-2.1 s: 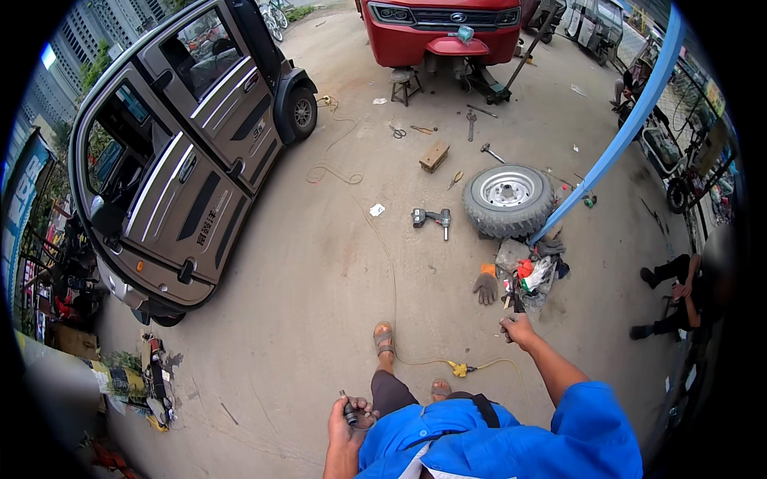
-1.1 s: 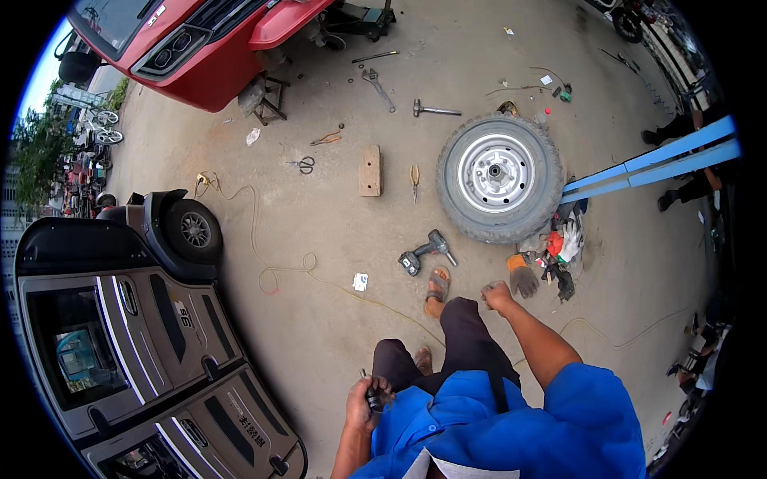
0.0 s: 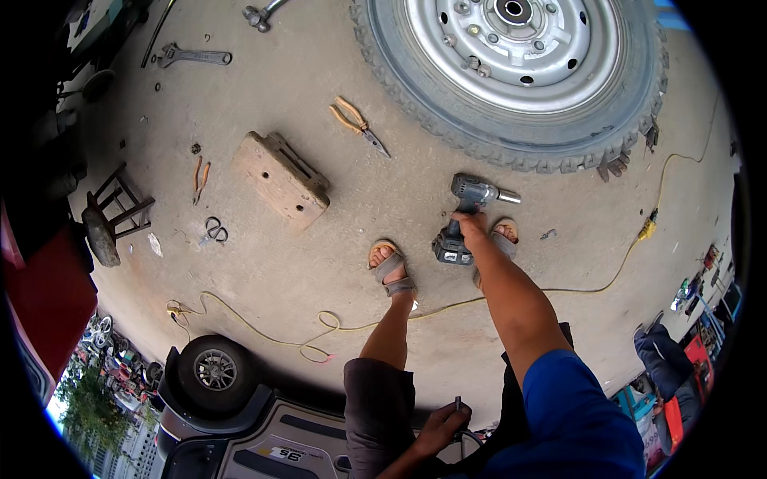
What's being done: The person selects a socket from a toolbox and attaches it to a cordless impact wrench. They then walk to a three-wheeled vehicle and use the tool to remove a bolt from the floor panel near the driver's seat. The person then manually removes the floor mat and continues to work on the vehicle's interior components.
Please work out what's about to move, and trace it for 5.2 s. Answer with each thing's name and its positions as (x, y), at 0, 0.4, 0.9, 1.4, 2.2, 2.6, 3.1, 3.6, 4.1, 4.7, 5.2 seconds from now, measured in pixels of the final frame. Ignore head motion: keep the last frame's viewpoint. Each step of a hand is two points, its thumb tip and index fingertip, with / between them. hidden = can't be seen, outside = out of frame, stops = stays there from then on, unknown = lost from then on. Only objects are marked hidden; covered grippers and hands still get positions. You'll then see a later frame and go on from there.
cordless impact wrench: (467, 210) (499, 253) (579, 352) outside hidden hidden hidden hidden hidden hidden hidden
socket bit with adapter: (458, 406) (455, 423) (411, 458) outside outside hidden hidden hidden hidden hidden hidden
silver deep socket: (509, 196) (473, 212) (473, 212) (473, 212) hidden hidden hidden hidden hidden hidden hidden
left hand: (467, 410)/(467, 422) (462, 417)/(465, 424) (417, 451)/(424, 456) outside outside unknown
right hand: (450, 213)/(459, 211) (482, 256)/(488, 251) (571, 337)/(569, 344) outside unknown

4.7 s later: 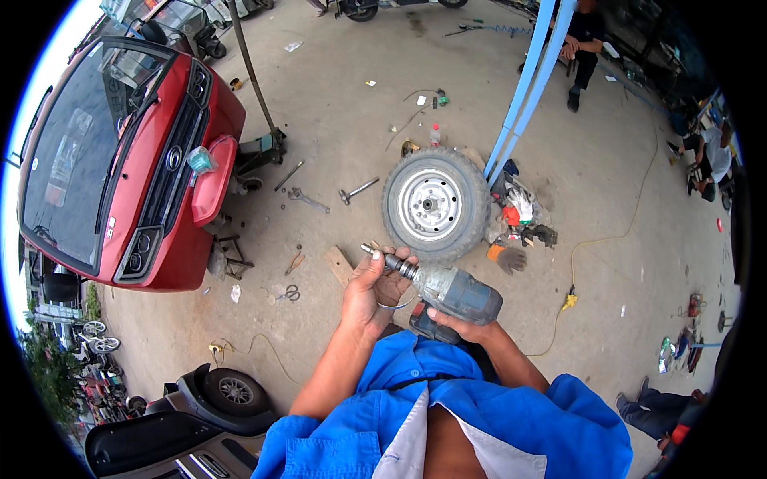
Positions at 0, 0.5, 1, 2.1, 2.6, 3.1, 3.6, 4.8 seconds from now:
cordless impact wrench: (455, 297) (427, 287) (334, 217) (337, 37) (310, 4) (287, 1) (258, 9) (199, 31)
socket bit with adapter: (394, 262) (362, 254) (284, 201) (308, 37) (292, 14) (274, 13) (246, 18) (193, 41)
metal hose clamp: (393, 297) (359, 283) (279, 223) (306, 42) (294, 17) hidden hidden hidden
left hand: (376, 252)/(390, 251) (346, 247)/(362, 245) (272, 197)/(286, 197) (301, 36)/(309, 37) (286, 14)/(292, 14) (269, 14)/(273, 14) (242, 19)/(246, 19) (190, 43)/(192, 41)
right hand: (430, 312)/(429, 296) (400, 300)/(402, 286) (317, 233)/(319, 220) (326, 44)/(328, 42) (305, 8)/(307, 7) (288, 1)/(287, 1) (258, 10)/(256, 10) (200, 30)/(199, 32)

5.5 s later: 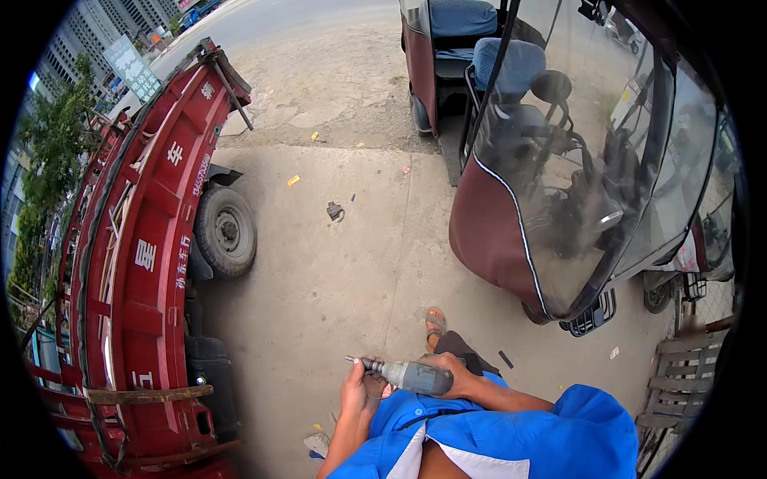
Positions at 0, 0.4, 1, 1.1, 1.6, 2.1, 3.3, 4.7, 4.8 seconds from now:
cordless impact wrench: (419, 377) (385, 263) (407, 155) (425, 143) (495, 160) (463, 238) (441, 275) (420, 270) (424, 271)
socket bit with adapter: (370, 365) (338, 255) (337, 139) (352, 131) (378, 102) (383, 81) (397, 95) (424, 143) (422, 158)
metal hose clamp: hidden (343, 274) (333, 149) (345, 140) (372, 108) (371, 83) (382, 94) (411, 135) (409, 150)
maroon and black fabric door flap: (494, 228) (494, 228) (494, 228) (494, 228) (515, 247) (484, 267) (477, 272) (463, 260) (462, 259)
left hand: (355, 357)/(372, 358) (323, 247)/(337, 249) (332, 130)/(339, 137) (347, 122)/(354, 130) (375, 94)/(380, 103) (386, 74)/(386, 82) (402, 87)/(400, 97) (433, 141)/(425, 148) (431, 157)/(424, 163)
right hand: (420, 389)/(411, 371) (387, 271)/(384, 258) (392, 156)/(398, 154) (410, 143)/(416, 142) (488, 154)/(492, 157) (468, 230)/(471, 235) (442, 267)/(441, 278) (422, 261)/(424, 271) (425, 262)/(428, 272)

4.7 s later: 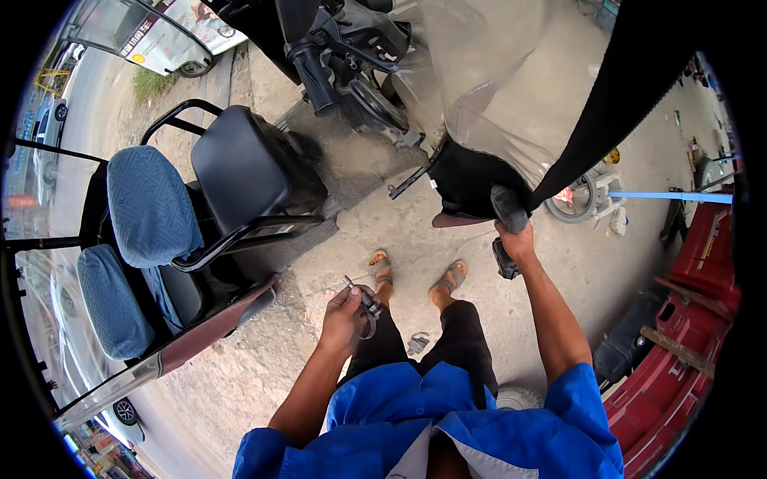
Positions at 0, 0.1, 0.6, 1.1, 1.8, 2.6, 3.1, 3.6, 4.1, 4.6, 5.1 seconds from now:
cordless impact wrench: (508, 220) (505, 216) (482, 205) (463, 198) (448, 204) stops
socket bit with adapter: (366, 299) (385, 290) (413, 239) (416, 201) (408, 181) (417, 189) (419, 181) (417, 188) stops
metal hose clamp: (364, 325) (385, 314) (407, 257) (409, 215) (402, 194) (413, 206) (395, 191) stops
maroon and black fabric door flap: (485, 174) (487, 174) (495, 166) (473, 163) (450, 187) stops
left hand: (355, 287)/(369, 294) (376, 278)/(389, 285) (410, 230)/(417, 235) (413, 193)/(418, 198) (399, 173)/(409, 176) (406, 184)/(419, 186) (395, 184)/(399, 176) stops
right hand: (499, 223)/(504, 215) (495, 219)/(500, 211) (471, 210)/(475, 203) (452, 205)/(455, 198) (438, 215)/(437, 205) stops

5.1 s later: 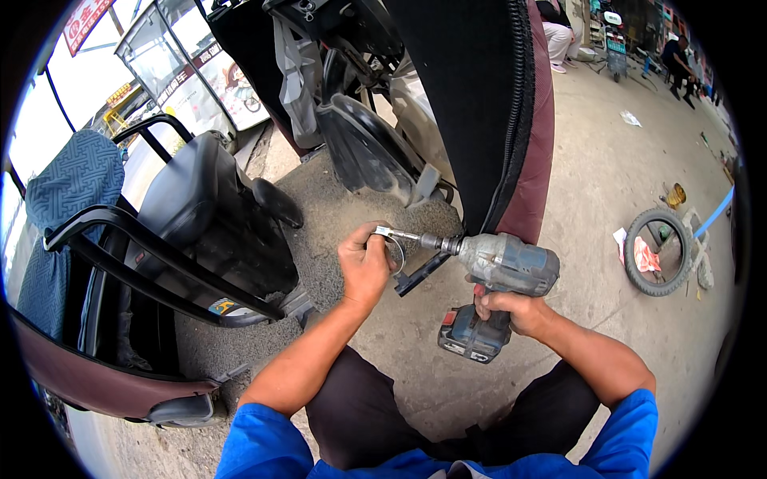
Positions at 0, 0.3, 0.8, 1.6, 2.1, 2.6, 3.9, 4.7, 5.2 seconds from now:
cordless impact wrench: (503, 273) (504, 273) (505, 272) (503, 271) (503, 274) (509, 277) (536, 339) stops
socket bit with adapter: (430, 241) (429, 242) (432, 242) (431, 241) (432, 242) (437, 244) (496, 351) stops
metal hose clamp: (388, 251) (387, 253) (393, 248) (393, 247) (395, 247) (399, 247) hidden (532, 219) (462, 242)
maroon and black fabric door flap: (487, 120) (487, 120) (487, 120) (487, 120) (487, 120) (487, 120) (487, 120) (535, 167) (499, 156)
left hand: (379, 231)/(392, 231) (378, 234)/(392, 233) (412, 254)/(397, 235) (401, 259)/(384, 234) (405, 257)/(384, 234) (418, 254)/(390, 236) (445, 272)/(434, 247) (552, 239)/(510, 216) (450, 220)/(444, 230)
right hand: (487, 302)/(475, 287) (486, 303)/(475, 288) (479, 293)/(482, 281) (477, 288)/(487, 297) (477, 292)/(485, 289) (482, 298)/(483, 290) (528, 357)/(530, 359) (482, 335)/(485, 321) (458, 248)/(466, 248)

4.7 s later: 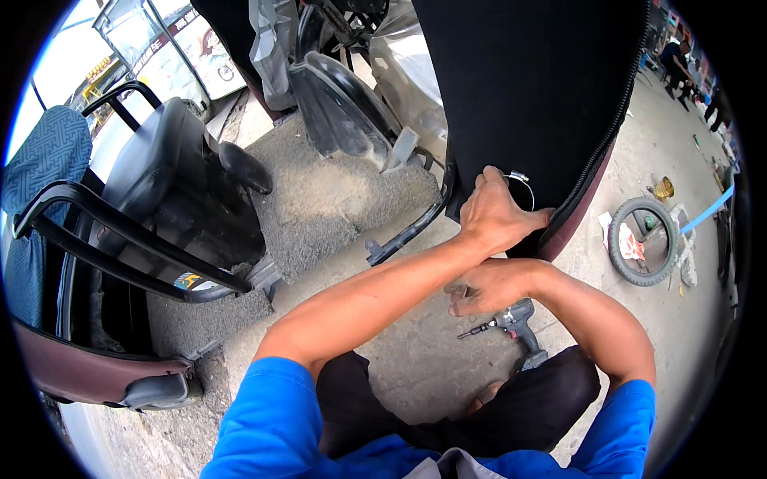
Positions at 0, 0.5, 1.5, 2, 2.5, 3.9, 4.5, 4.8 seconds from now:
metal hose clamp: (518, 192) (439, 211) (455, 228) (435, 230) (413, 245) (405, 240) (406, 234) (400, 234)
maroon and black fabric door flap: (533, 126) (490, 113) (500, 121) (476, 116) (468, 129) (490, 146) (481, 140) (473, 140)
dusty grey floor mat: (330, 198) (330, 198) (330, 198) (329, 195) (303, 176) stops
curved black metal tube with bracket: (407, 235) (407, 235) (407, 235) (412, 228) (405, 234) (370, 217) (362, 206) (358, 205)
left hand: (539, 215)/(492, 186) (426, 187)/(419, 198) (402, 210)/(394, 199) (389, 219)/(396, 182) (362, 182)/(360, 168) (349, 176)/(342, 176) (348, 182)/(340, 184) (347, 182)/(339, 186)
right hand: (459, 315)/(462, 299) (434, 218)/(443, 219) (462, 201)/(458, 204) (441, 213)/(439, 215) (420, 231)/(425, 237) (392, 222)/(400, 238) (390, 214)/(399, 232) (385, 214)/(394, 232)

